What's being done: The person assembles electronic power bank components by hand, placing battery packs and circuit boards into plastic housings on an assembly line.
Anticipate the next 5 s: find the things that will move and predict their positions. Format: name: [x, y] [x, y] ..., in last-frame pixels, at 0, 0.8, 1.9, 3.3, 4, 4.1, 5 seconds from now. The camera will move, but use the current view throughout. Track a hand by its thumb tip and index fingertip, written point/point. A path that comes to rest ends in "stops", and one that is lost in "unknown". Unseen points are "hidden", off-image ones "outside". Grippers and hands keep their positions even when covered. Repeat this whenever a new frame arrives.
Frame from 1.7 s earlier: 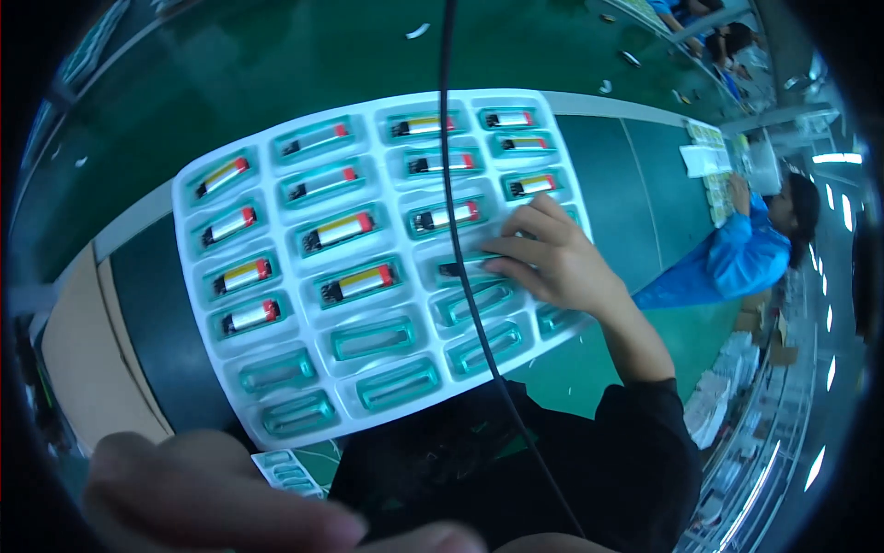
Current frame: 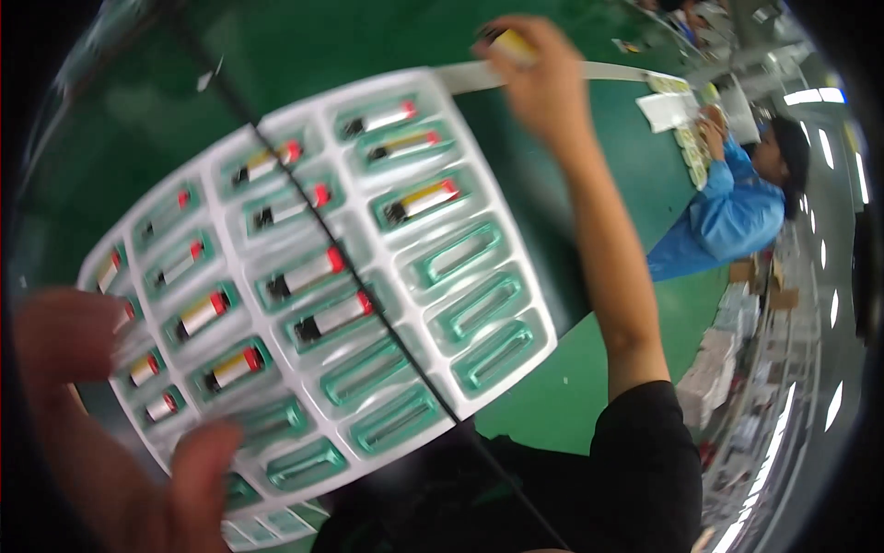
battery and circuit board module: [510, 44] [483, 78] [247, 256] [172, 285] [190, 222] [177, 250] [201, 351]
teal plastic housing: [459, 253] [487, 198] [102, 354] [146, 381] [230, 303] [241, 326] [258, 298]
right hand: [492, 36]/[500, 19] [465, 79]/[472, 67] [221, 301]/[225, 273] [172, 286]/[146, 300] [201, 266]/[149, 204] [200, 288]/[135, 209] [262, 353]/[165, 336]

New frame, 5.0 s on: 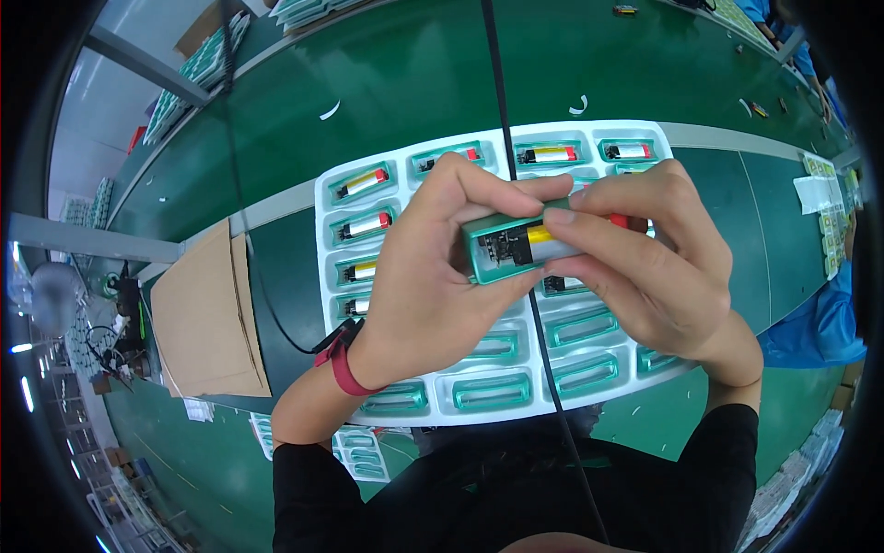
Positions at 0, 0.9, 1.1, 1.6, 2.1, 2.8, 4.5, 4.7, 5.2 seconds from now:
battery and circuit board module: [546, 242] [518, 216] [524, 204] [525, 194] [526, 183] [520, 262] [658, 272] stops
teal plastic housing: [532, 245] [511, 221] [524, 189] [528, 204] [529, 212] [523, 288] [658, 273] stops
battery and circuit board module: [758, 109] [758, 109] [758, 109] [758, 109] [758, 109] [758, 109] [716, 94] [720, 81] [667, 38]
teal plastic housing: [390, 356] [390, 356] [390, 356] [390, 356] [390, 356] [390, 356] [390, 356] [390, 356] [328, 385]
left hand: [540, 269]/[531, 211] [536, 251]/[515, 198] [527, 238]/[509, 151] [493, 223]/[512, 167] [487, 214]/[484, 177] [468, 263]/[474, 229] [346, 351]/[336, 342] [357, 365]/[351, 349] [340, 395]/[316, 351]
right hand: [567, 264]/[559, 216] [557, 204]/[555, 150] [559, 203]/[547, 156] [563, 218]/[557, 168] [588, 204]/[586, 161] [585, 274]/[615, 266] [713, 99]/[714, 88] [719, 87]/[726, 79] [679, 58]/[654, 39]

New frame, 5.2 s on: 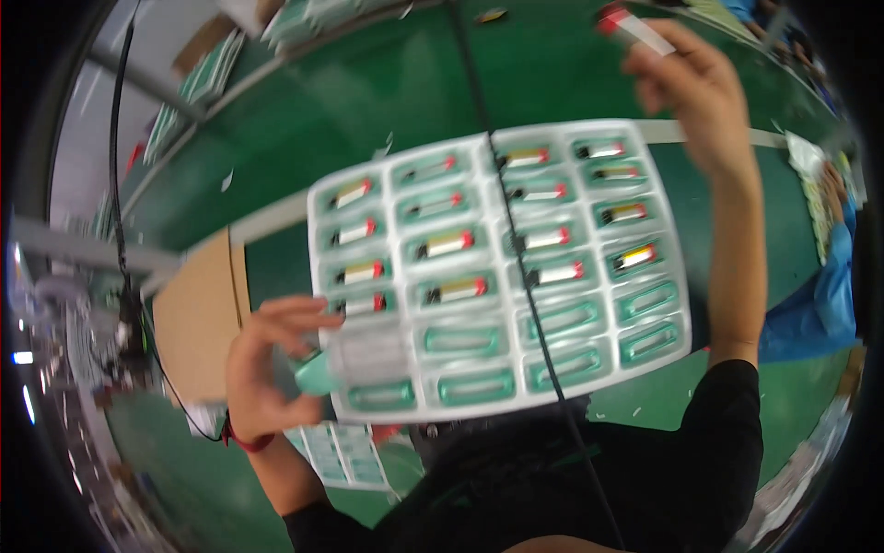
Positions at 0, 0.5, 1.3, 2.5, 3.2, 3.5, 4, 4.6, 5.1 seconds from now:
battery and circuit board module: [635, 30] [533, 218] [522, 240] [519, 277] [526, 151] [523, 182] [506, 170] [509, 185] [500, 185]
teal plastic housing: [315, 373] [377, 291] [416, 328] [454, 268] [395, 156] [397, 143] [436, 185] [489, 189] [484, 187]
left hand: [328, 386]/[305, 341] [467, 258]/[485, 183] [446, 267]/[462, 226] [477, 295]/[470, 241] [426, 193]/[412, 116] [307, 140]/[371, 76] [385, 154]/[424, 94] [479, 232]/[441, 168] [479, 229]/[441, 169]
right hand: [646, 49]/[623, 33] [539, 243]/[527, 199] [542, 252]/[496, 267] [536, 296]/[504, 296] [547, 199]/[518, 158] [555, 215]/[524, 164] [545, 191]/[519, 153] [554, 209]/[553, 156] [539, 199]/[540, 152]

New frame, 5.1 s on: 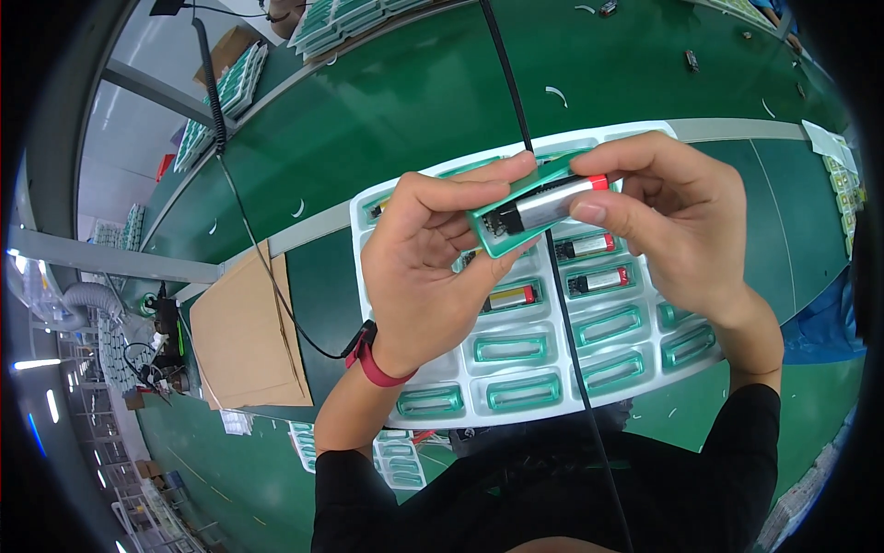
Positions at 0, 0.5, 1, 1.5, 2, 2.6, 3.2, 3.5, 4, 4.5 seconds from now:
battery and circuit board module: [546, 205] [524, 200] [577, 189] hidden hidden hidden hidden hidden [545, 176] [537, 228]
teal plastic housing: [532, 207] [524, 200] [571, 179] [532, 222] [537, 226] [547, 272] [539, 259] [537, 243] [553, 199] [536, 241]
left hand: [527, 246]/[491, 192] [517, 246]/[472, 205] [459, 218]/[440, 147] [441, 242]/[450, 196] [450, 240]/[463, 190] [437, 277]/[452, 236] [440, 261]/[449, 217] [452, 260]/[460, 220] [491, 209]/[474, 144] [482, 237]/[442, 215]
right hand: [582, 216]/[581, 170] [553, 203]/[581, 164] [530, 206]/[543, 151] [535, 246]/[538, 220] [533, 233]/[540, 213] [513, 282]/[542, 252] [533, 279]/[560, 243] [548, 265]/[555, 229] [602, 237]/[606, 187] [595, 259]/[613, 229]

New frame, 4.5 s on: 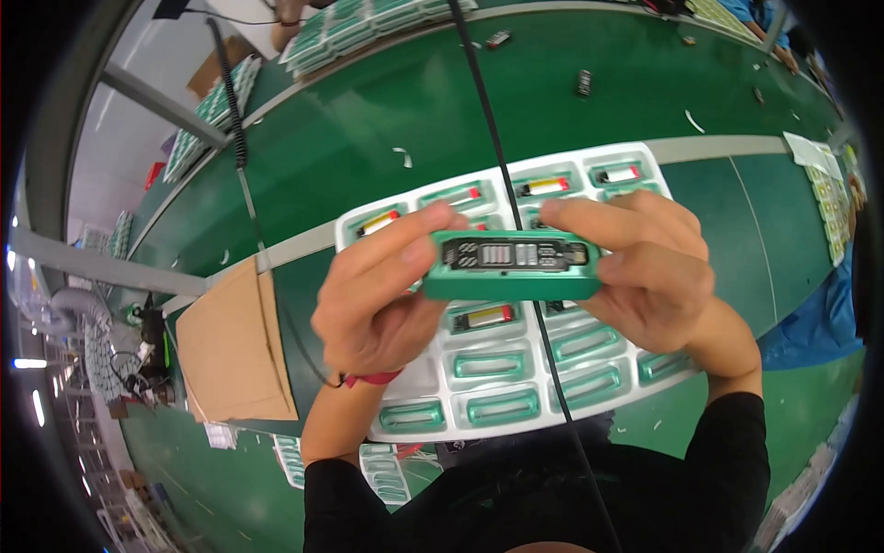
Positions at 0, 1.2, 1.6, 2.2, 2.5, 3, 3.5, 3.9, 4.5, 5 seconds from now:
battery and circuit board module: [514, 254] [564, 345] [532, 333] [465, 235] [429, 332] [406, 393] [398, 376] [409, 376] stops
teal plastic housing: [512, 267] [566, 359] [536, 344] [502, 267] [532, 343] [404, 392] [398, 376] [409, 376] stops
battery and circuit board module: [584, 83] [584, 83] [584, 83] [584, 83] [584, 83] [584, 83] [584, 83] [584, 83] [454, 105] [493, 222]
left hand: [462, 261]/[425, 243] [414, 362]/[389, 348] [409, 375]/[403, 350] [403, 283]/[389, 251] [377, 327]/[352, 295] [383, 398]/[372, 381] [374, 381]/[361, 368] [372, 266]/[362, 246] [440, 108]/[431, 103] [450, 248]/[446, 210]
right hand: [571, 281]/[587, 254] [555, 314]/[578, 303] [561, 318]/[581, 304] [531, 278]/[536, 223] [540, 328]/[550, 283] [690, 149]/[686, 144] [674, 158]/[673, 158] [661, 159]/[660, 157] [658, 159]/[652, 159] [682, 160]/[670, 157]

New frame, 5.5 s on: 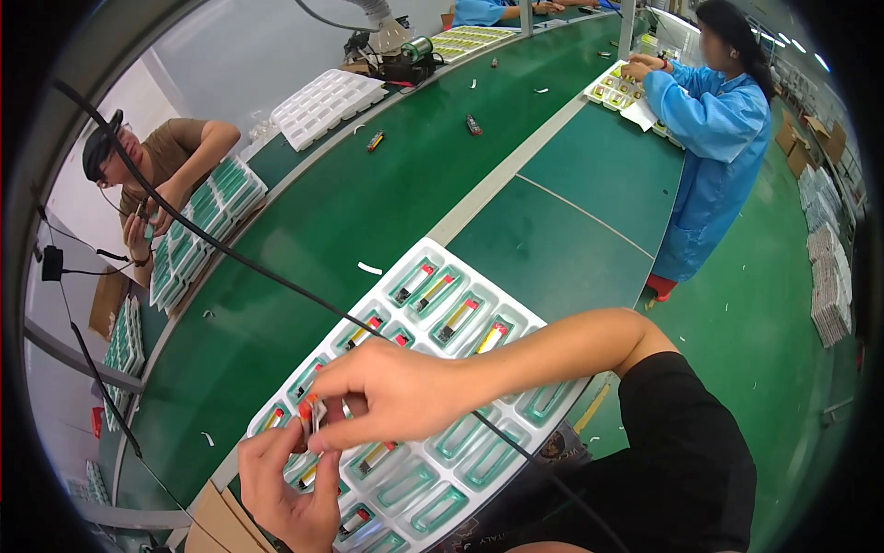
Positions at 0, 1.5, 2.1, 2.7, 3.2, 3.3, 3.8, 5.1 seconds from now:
battery and circuit board module: [311, 418] [333, 367] [352, 422] [363, 427] [367, 431] [366, 434] [374, 434] [329, 293]
teal plastic housing: [405, 485] [405, 485] [405, 485] [405, 485] [405, 485] [405, 485] [405, 485] [368, 500]
left hand: [323, 451]/[293, 424] [331, 410]/[303, 403] [319, 438]/[308, 425] [312, 445]/[293, 449] [336, 457]/[309, 450] [335, 463]/[311, 449] [344, 462]/[324, 451] [364, 519]/[356, 487]
right hand: [324, 447]/[321, 430] [326, 357]/[315, 371] [342, 424]/[366, 443] [344, 439]/[385, 441] [351, 431]/[368, 456] [352, 429]/[373, 457] [363, 432]/[395, 444] [309, 320]/[315, 331]

